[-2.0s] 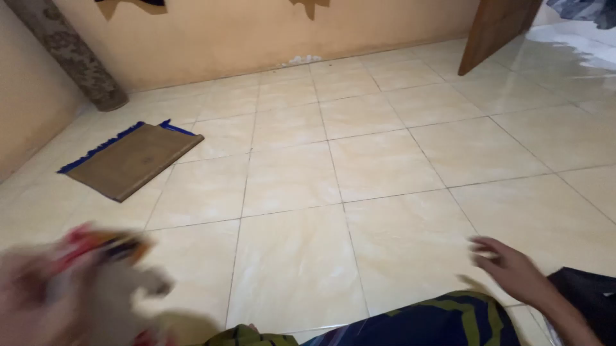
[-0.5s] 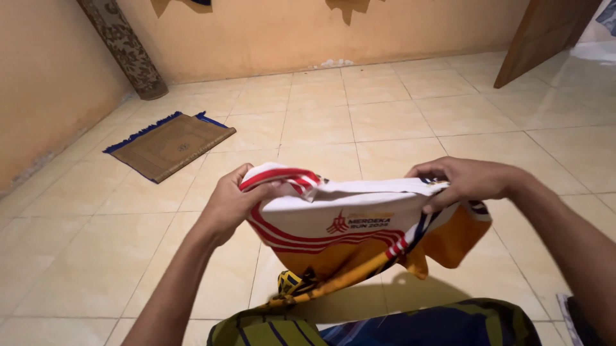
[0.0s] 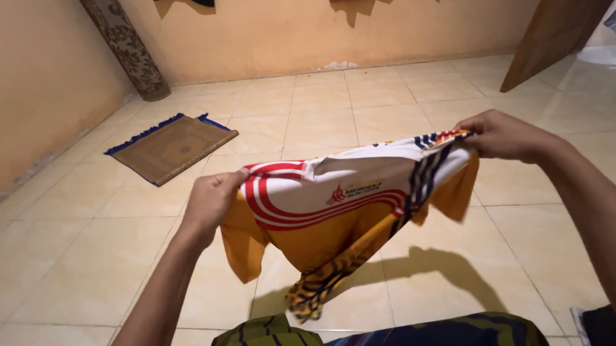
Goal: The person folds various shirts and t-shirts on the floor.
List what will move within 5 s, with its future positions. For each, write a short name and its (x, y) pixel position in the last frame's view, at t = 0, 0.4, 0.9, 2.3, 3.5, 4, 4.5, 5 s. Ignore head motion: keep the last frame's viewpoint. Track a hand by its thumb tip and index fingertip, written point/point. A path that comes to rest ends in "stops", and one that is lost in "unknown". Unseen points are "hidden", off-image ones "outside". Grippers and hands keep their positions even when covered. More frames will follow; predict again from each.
yellow patterned jersey t-shirt: (342, 226) (365, 221) (333, 249) (369, 279) (368, 276) (373, 277) (374, 280) (372, 272)
left hand: (245, 172)/(251, 195) (222, 156)/(238, 165) (201, 180)/(194, 191) (331, 294)/(328, 290) (271, 337)/(259, 338) outside (255, 345)/(250, 342) (294, 247)/(288, 237)
right hand: (458, 145)/(454, 150) (504, 121)/(496, 127) (397, 127)/(391, 132) (465, 277)/(485, 274) (487, 302)/(502, 313) (497, 324)/(505, 307) (504, 337)/(513, 319) (413, 227)/(400, 209)

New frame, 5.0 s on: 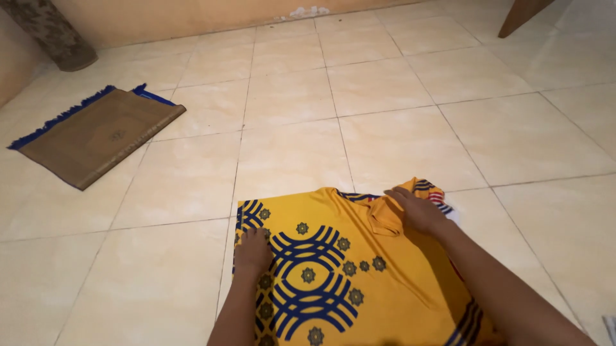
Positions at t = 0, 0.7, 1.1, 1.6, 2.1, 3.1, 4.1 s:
yellow patterned jersey t-shirt: (361, 271) (360, 258) (356, 247) (356, 237) (357, 249) (356, 252) (352, 257)
left hand: (267, 248)/(260, 237) (284, 228)/(266, 206) (279, 217)/(259, 200) (285, 206)/(263, 190) (355, 283)/(341, 261) (251, 313)/(238, 321) (243, 337)/(226, 327)
right hand: (405, 214)/(389, 193) (408, 183)/(411, 177) (406, 198)/(413, 179) (407, 190)/(414, 172) (365, 282)/(364, 256) (481, 292)/(478, 293) (448, 317)/(437, 300)

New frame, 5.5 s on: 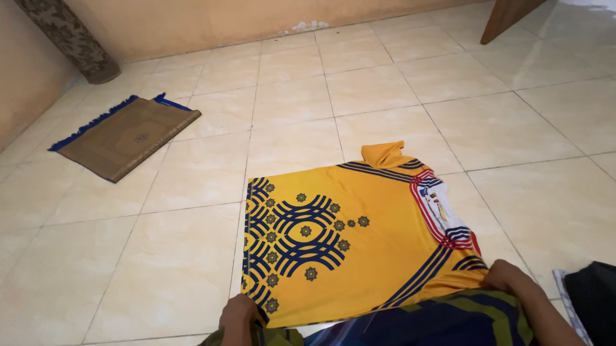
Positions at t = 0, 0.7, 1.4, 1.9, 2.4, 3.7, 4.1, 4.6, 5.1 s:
yellow patterned jersey t-shirt: (354, 238) (353, 237) (359, 210) (353, 211) (354, 210) (352, 210) (350, 212) (351, 224) (352, 220)
left hand: (262, 320)/(250, 311) (254, 303)/(247, 298) (243, 244)/(248, 245) (255, 248)/(246, 233) (256, 231)/(253, 241) (256, 259)/(248, 262) (251, 255)/(242, 252) (254, 277)/(240, 272) (266, 245)/(267, 227)
right hand: (483, 284)/(495, 283) (478, 264)/(480, 271) (479, 205)/(466, 201) (465, 222)/(459, 207) (446, 215)/(445, 213) (462, 221)/(463, 217) (466, 226)/(468, 218) (472, 243)/(466, 236) (420, 220)/(407, 205)

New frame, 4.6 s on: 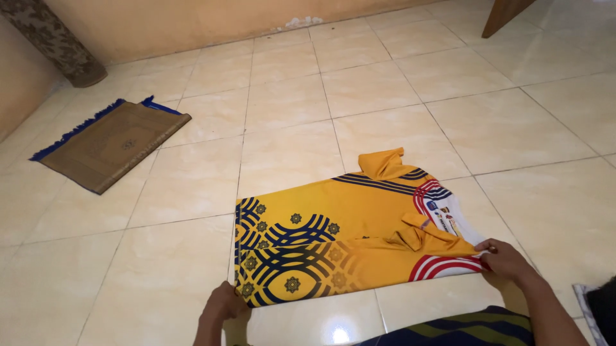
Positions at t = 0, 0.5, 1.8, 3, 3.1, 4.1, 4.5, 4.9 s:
yellow patterned jersey t-shirt: (352, 238) (353, 237) (352, 230) (357, 237) (355, 236) (366, 234) (368, 234) (362, 235)
left hand: (247, 299)/(232, 292) (260, 265)/(261, 245) (247, 283)/(241, 282) (250, 301)/(238, 299) (250, 296)/(239, 295) (427, 215)/(417, 212) (428, 221)/(414, 199) (413, 218)/(412, 217)
right hand: (484, 258)/(477, 250) (428, 237)/(413, 220) (461, 246)/(471, 246) (464, 244)/(469, 248) (460, 238)/(463, 241) (465, 205)/(473, 210) (462, 208)/(466, 200) (463, 209)/(462, 199)

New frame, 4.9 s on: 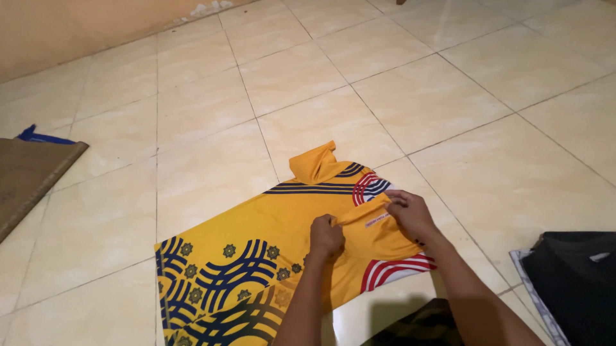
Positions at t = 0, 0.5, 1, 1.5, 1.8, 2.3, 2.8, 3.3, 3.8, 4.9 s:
yellow patterned jersey t-shirt: (294, 255) (295, 261) (296, 257) (289, 246) (284, 250) (291, 278) (292, 281) (293, 280) (296, 283) (290, 270)
left hand: (340, 227)/(340, 226) (354, 288)/(355, 286) (205, 254)/(204, 246) (168, 245)/(166, 225) (161, 246)/(152, 245) (145, 322)/(139, 318) outside/(169, 345) outside/(163, 341) (175, 315)/(162, 323) (158, 290)/(149, 301)
right hand: (387, 207)/(386, 195) (416, 265)/(409, 267) (366, 185)/(365, 181) (318, 159)/(322, 133) (321, 153)/(328, 150) (372, 221)/(369, 217) (385, 259)/(377, 244) (381, 262)/(381, 251) (376, 218)/(386, 218) (356, 214)/(371, 193)

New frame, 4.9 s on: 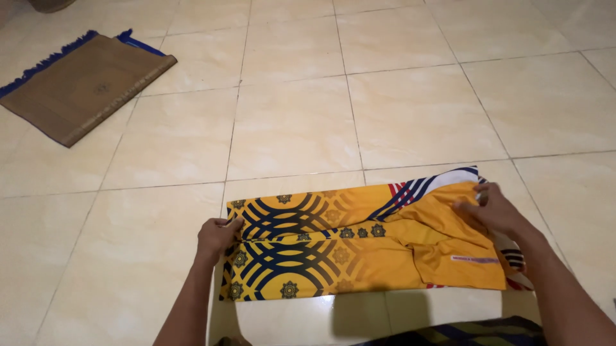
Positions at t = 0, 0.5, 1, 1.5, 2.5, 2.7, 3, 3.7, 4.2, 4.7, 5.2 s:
left hand: (239, 218)/(227, 226) (229, 221)/(221, 227) (330, 222)/(327, 205) (438, 237)/(441, 220) (435, 252)/(433, 237) (444, 261)/(445, 238) (455, 262)/(462, 239) (444, 216)/(434, 218) (425, 197)/(418, 191) (284, 207)/(274, 205) (246, 292)/(226, 298)
right hand: (459, 205)/(480, 188) (474, 219)/(468, 203) (450, 232)/(459, 215) (467, 236)/(463, 234) (476, 254)/(474, 247) (469, 277)/(469, 252) (474, 260)/(473, 259) (495, 208)/(487, 209) (474, 194)/(475, 197) (417, 202)/(420, 189) (234, 223)/(235, 195)

